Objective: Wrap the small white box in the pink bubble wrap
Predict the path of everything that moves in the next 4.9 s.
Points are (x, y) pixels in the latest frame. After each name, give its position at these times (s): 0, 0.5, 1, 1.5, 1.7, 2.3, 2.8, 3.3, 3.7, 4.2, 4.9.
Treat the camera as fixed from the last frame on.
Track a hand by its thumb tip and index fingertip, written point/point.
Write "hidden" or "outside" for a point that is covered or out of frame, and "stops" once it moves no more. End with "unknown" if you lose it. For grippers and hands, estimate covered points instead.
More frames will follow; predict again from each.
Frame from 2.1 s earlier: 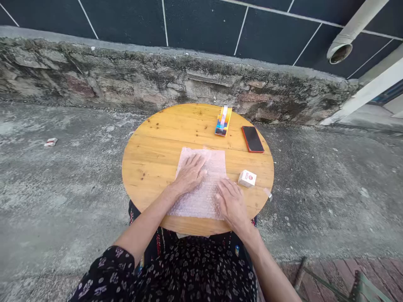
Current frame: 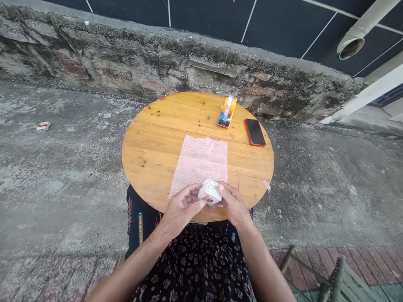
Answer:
small white box: (210, 192) (211, 195) (209, 192) (207, 188) (217, 176) (205, 169) (204, 169) (206, 170) (211, 171) (213, 177) (210, 175)
left hand: (206, 201)/(205, 185) (205, 202)/(206, 187) (203, 198)/(205, 183) (200, 198)/(200, 179) (198, 197)/(203, 182) (199, 199)/(206, 192) stops
right hand: (219, 186)/(210, 187) (219, 185)/(208, 197) (215, 190)/(208, 187) (209, 197)/(211, 179) (218, 183)/(222, 169) (207, 175)/(209, 162) (206, 177)/(207, 161) (209, 171)/(210, 165) (220, 166)/(213, 168) (223, 174)/(215, 171) (212, 182)/(215, 167)

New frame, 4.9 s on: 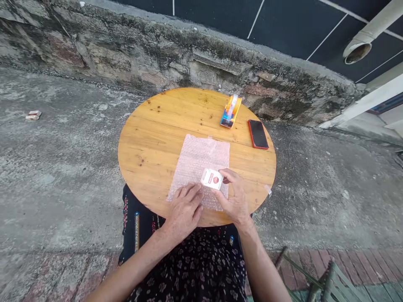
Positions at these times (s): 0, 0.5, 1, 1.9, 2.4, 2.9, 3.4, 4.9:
small white box: (212, 180) (211, 170) (207, 170) stops
left hand: (199, 204)/(205, 195) (200, 204)/(206, 197) (200, 204)/(206, 196) (189, 202)/(195, 193) (181, 202)/(188, 196) (193, 206)/(199, 200) (197, 209)/(203, 203) (192, 195)/(197, 190)
right hand: (214, 186)/(219, 171) (214, 178)/(217, 164) (208, 178)/(211, 164) (228, 199)/(224, 195) (212, 206)/(208, 204) (218, 190)/(216, 176) (209, 175)/(208, 161) (216, 196)/(213, 199)

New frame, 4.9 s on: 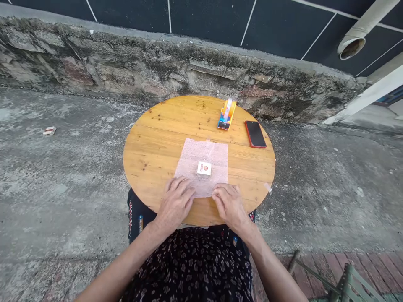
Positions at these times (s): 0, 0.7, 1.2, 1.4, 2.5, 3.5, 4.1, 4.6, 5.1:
pink bubble wrap sheet: (203, 169) (206, 160) (206, 160) (204, 158) (204, 173) (204, 161) stops
left hand: (191, 195)/(197, 191) (200, 166)/(203, 168) (201, 165)/(203, 166) (201, 164)/(203, 165) (194, 194)/(199, 196) (199, 170)/(203, 170) (201, 159)/(201, 161) (202, 158)/(203, 160) (177, 181)/(178, 180)
right hand: (215, 195)/(212, 199) (220, 169)/(219, 171) (226, 169)/(223, 164) (212, 178)/(204, 175) (208, 172)/(201, 162) (220, 177)/(216, 168) (220, 169)/(214, 166) (206, 174)/(201, 166) (207, 174)/(201, 167)

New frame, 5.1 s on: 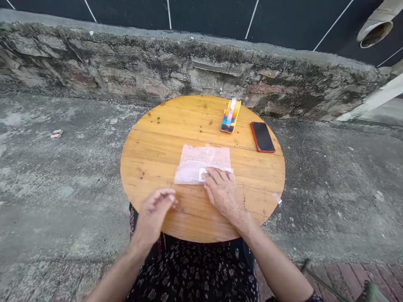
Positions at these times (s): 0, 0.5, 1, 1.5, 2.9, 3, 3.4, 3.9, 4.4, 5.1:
pink bubble wrap sheet: (204, 165) (204, 164) (207, 165) (207, 165) (204, 163) (205, 163) (205, 162) (208, 163) (210, 162) (212, 163)
left hand: (175, 194)/(176, 192) (185, 176)/(186, 178) (192, 175)/(189, 176) (195, 173)/(193, 175) (195, 175)/(195, 176) (196, 176)/(196, 173) (200, 174)/(199, 175) (200, 170)/(199, 172) (202, 162)/(203, 171) (203, 171)/(203, 174)

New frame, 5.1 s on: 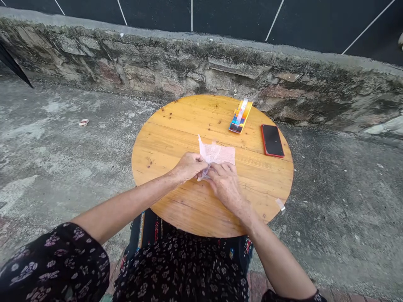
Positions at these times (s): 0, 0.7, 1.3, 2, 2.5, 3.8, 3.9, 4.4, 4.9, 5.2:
left hand: (205, 166)/(206, 169) (208, 172)/(208, 173) (209, 171)/(208, 175) (207, 173)/(211, 175) (209, 176)/(212, 179) (209, 178)/(216, 177) (210, 178)/(215, 177) (209, 177)/(214, 176) (205, 177)/(214, 168) (205, 176)/(212, 175)
right hand: (209, 176)/(205, 173) (221, 175)/(214, 173) (239, 184)/(236, 182) (231, 181)/(231, 177) (233, 180)/(234, 183) (222, 175)/(224, 180) (221, 174)/(222, 180) (216, 174)/(211, 176) (216, 182)/(210, 174) (219, 181)/(218, 178)

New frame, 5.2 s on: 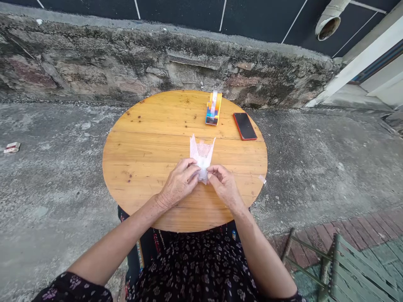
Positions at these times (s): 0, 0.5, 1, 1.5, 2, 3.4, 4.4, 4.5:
left hand: (195, 174)/(201, 171) (194, 173)/(200, 174) (195, 173)/(201, 175) (195, 173)/(200, 174) (194, 174)/(196, 169) (197, 175)/(200, 172) (200, 183)/(204, 179) (201, 183)/(205, 179)
right hand: (209, 175)/(207, 172) (209, 168)/(202, 166) (204, 167)/(200, 170) (203, 180)/(201, 176) (204, 178)/(199, 174) (212, 185)/(209, 181) (211, 181)/(206, 177) (213, 176)/(203, 171)

